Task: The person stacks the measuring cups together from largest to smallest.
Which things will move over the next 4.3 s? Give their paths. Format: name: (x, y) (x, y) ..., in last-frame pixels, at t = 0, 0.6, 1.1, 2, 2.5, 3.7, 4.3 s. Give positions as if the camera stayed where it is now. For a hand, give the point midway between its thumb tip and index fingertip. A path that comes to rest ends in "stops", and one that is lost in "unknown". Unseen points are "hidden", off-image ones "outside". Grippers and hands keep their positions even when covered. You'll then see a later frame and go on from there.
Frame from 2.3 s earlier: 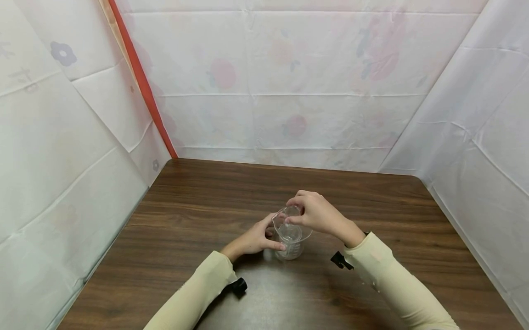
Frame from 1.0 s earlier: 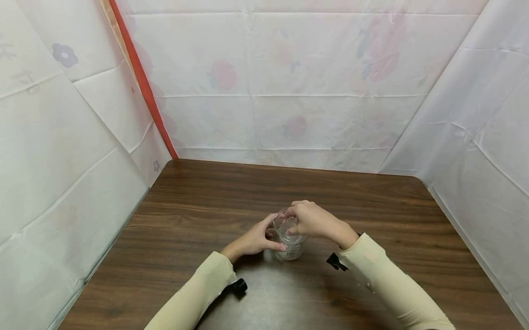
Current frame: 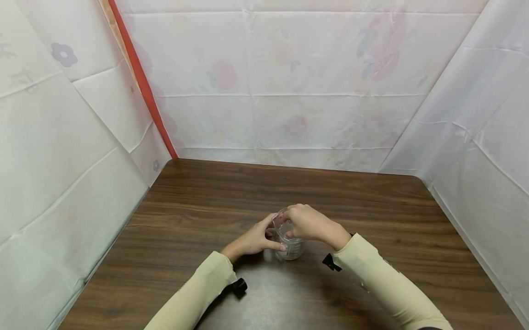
right hand: (274, 233) (274, 234) (275, 234) (279, 231) (280, 232) (273, 225) (279, 217)

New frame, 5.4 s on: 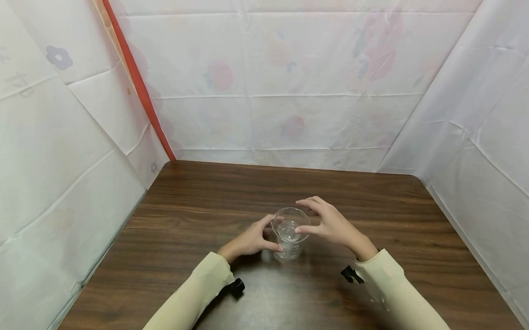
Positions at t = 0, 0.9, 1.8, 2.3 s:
right hand: (288, 218) (294, 230) (287, 236) (289, 229)

